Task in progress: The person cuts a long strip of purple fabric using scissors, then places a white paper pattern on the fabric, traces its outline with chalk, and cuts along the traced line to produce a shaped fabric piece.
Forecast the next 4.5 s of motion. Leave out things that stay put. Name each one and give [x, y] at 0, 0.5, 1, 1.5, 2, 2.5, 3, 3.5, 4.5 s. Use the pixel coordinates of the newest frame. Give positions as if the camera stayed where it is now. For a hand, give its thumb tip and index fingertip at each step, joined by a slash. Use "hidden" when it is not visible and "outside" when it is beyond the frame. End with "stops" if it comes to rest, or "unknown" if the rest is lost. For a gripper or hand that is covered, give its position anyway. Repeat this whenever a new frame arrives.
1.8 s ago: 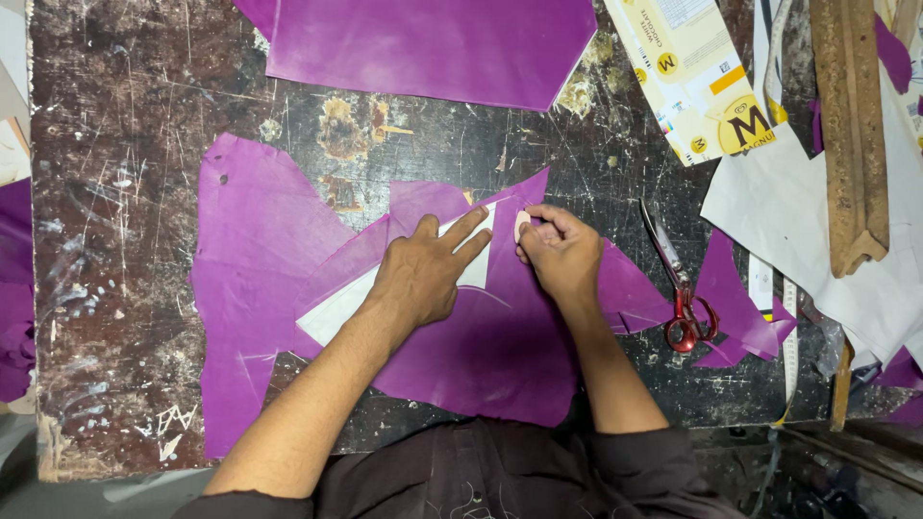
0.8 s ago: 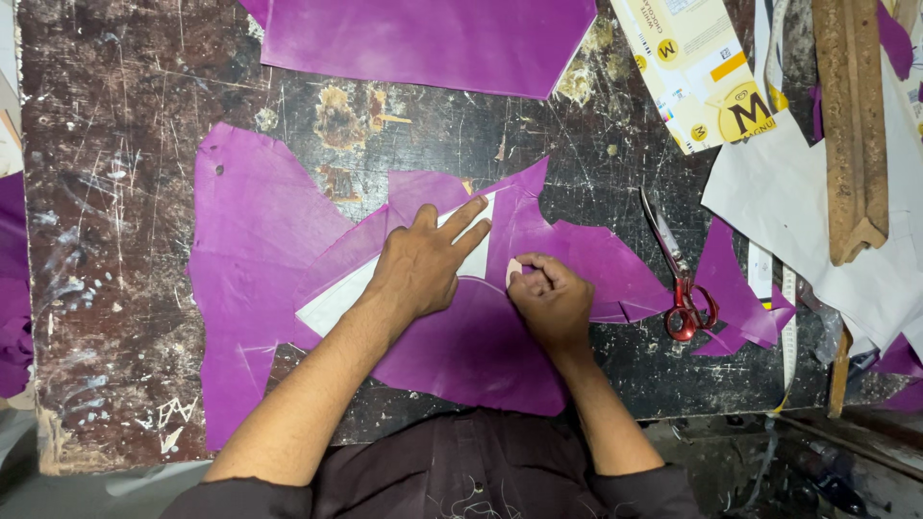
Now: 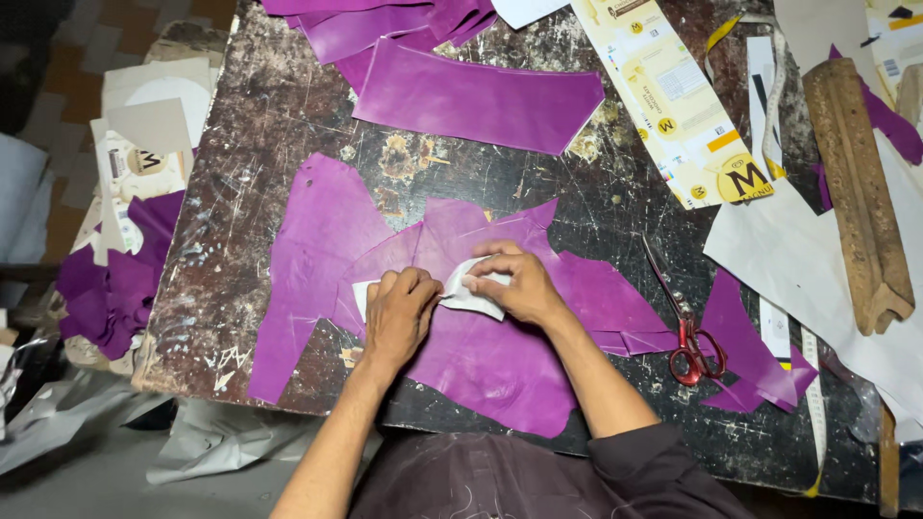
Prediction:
pink tailor's chalk: [615, 272] [804, 260] [818, 288] stops
curved white paper pattern: [461, 291] [750, 245] [799, 268] stops
red-handled scissors: [684, 320] [684, 320] [679, 319] [697, 325] [715, 381] [666, 366] [649, 336] [656, 483] [707, 454]
broad chalk-marked purple fabric piece: [476, 334] [464, 315] [473, 314] [624, 246] [641, 137] [641, 137] [641, 137] [600, 269] [595, 282]
long irregular purple fabric offcut: [325, 259] [325, 259] [325, 259] [325, 259] [325, 259] [380, 270] [324, 223] [308, 223] [308, 223]
left hand: [441, 298]/[440, 286] [347, 313]/[299, 303] [372, 283]/[336, 268] [593, 93]/[591, 115] [580, 304]/[595, 249] [431, 282]/[445, 272] [336, 235]/[322, 180] [537, 372]/[524, 342] [516, 292]/[487, 219]
right hand: [473, 281]/[475, 269] [783, 253]/[821, 235] [670, 359]/[689, 331] [671, 337]/[691, 358] [677, 415]/[673, 417] [677, 372]/[649, 406] [625, 342]/[623, 363] outside [681, 489]/[684, 500]

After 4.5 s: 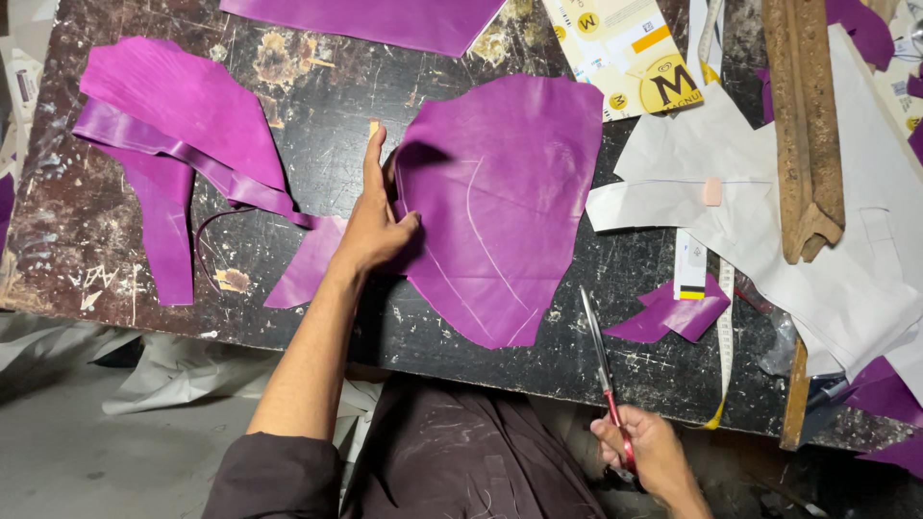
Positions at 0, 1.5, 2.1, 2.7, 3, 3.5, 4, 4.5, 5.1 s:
curved white paper pattern: [663, 202] [640, 190] [510, 240] [569, 176] [646, 156] [567, 184] [623, 165] [654, 175] [739, 252]
red-handled scissors: [606, 386] [616, 326] stops
broad chalk-marked purple fabric piece: [498, 205] [487, 205] [489, 179] [479, 207] [484, 203] [473, 199] [481, 207] [489, 212] [515, 223]
left hand: [417, 216]/[379, 132] [430, 265]/[400, 217] [482, 250]/[469, 234] [441, 222]/[414, 164] [552, 294]/[540, 223] [543, 266]/[521, 201] [403, 166]/[374, 115] [502, 174]/[506, 119] [631, 139]/[625, 143]
right hand: [596, 425]/[600, 436] [639, 213]/[641, 186] [557, 262]/[569, 241] [615, 279]/[624, 275] [680, 288]/[691, 282] [607, 285]/[617, 282] [651, 261]/[657, 257] [671, 287]/[676, 279] [719, 370]/[725, 365]

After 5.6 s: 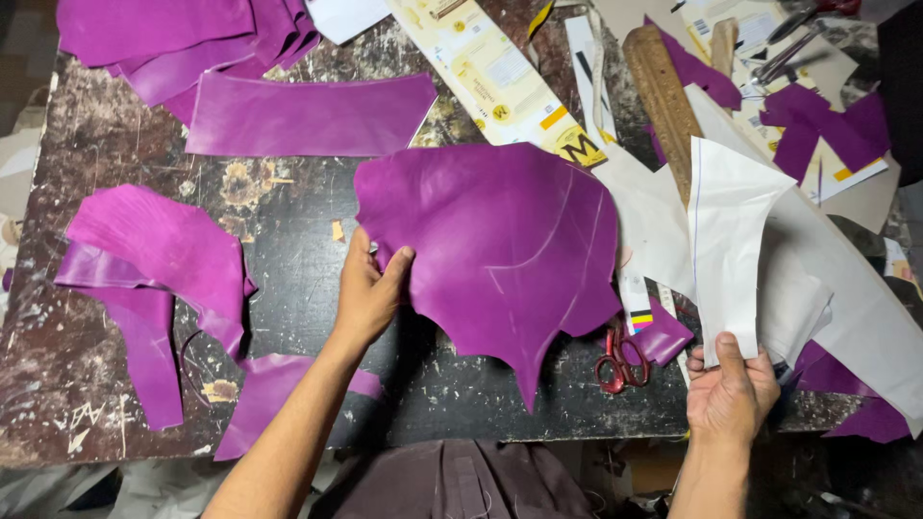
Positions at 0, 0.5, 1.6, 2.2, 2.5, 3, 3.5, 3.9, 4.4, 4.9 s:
curved white paper pattern: [730, 242] [660, 251] [552, 303] [462, 401] [458, 409] [446, 300] [444, 296] stops
broad chalk-marked purple fabric piece: [490, 252] [425, 288] [411, 282] stops
left hand: [410, 249]/[396, 229] [398, 298]/[362, 255] [494, 422]/[486, 348] [402, 404]/[399, 404] [396, 422]/[396, 414] [435, 371]/[411, 355] [432, 365]/[393, 344] [438, 355]/[391, 335] [435, 378]/[398, 327] [432, 379]/[395, 331]
right hand: [724, 336]/[731, 329] [672, 338]/[678, 336] [600, 365]/[601, 353] [535, 395]/[538, 387] [541, 399]/[545, 388] [468, 229]/[475, 216] [458, 226]/[481, 205] [458, 215]/[484, 199] [458, 260]/[468, 216] [452, 262]/[465, 220]

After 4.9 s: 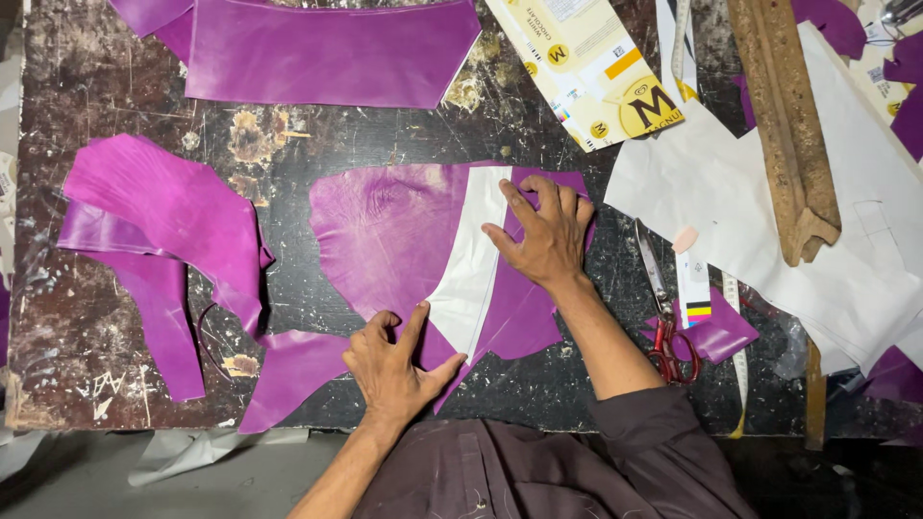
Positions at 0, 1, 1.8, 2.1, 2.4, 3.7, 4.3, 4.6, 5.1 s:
pink tailor's chalk: [685, 239] [685, 239] [685, 239] [692, 242] [699, 244] [550, 174] [518, 184] [521, 190] [514, 254]
curved white paper pattern: [473, 264] [476, 267] [475, 271] [477, 270] [479, 269] [486, 270] [483, 272] [486, 274] [490, 280]
left hand: [459, 358]/[422, 307] [431, 316]/[484, 226] [436, 315]/[499, 197] [435, 323]/[497, 201] [434, 325]/[498, 202] [456, 317]/[499, 208] [468, 298]/[495, 178] [462, 310]/[503, 181] [466, 309]/[504, 186]
right hand: [487, 232]/[505, 186] [484, 222]/[498, 175] [611, 216]/[596, 176] [699, 274]/[684, 244] [691, 250]/[706, 239] [557, 182]/[553, 163] [517, 186]/[523, 170] [522, 192]/[527, 179] [515, 260]/[522, 246]

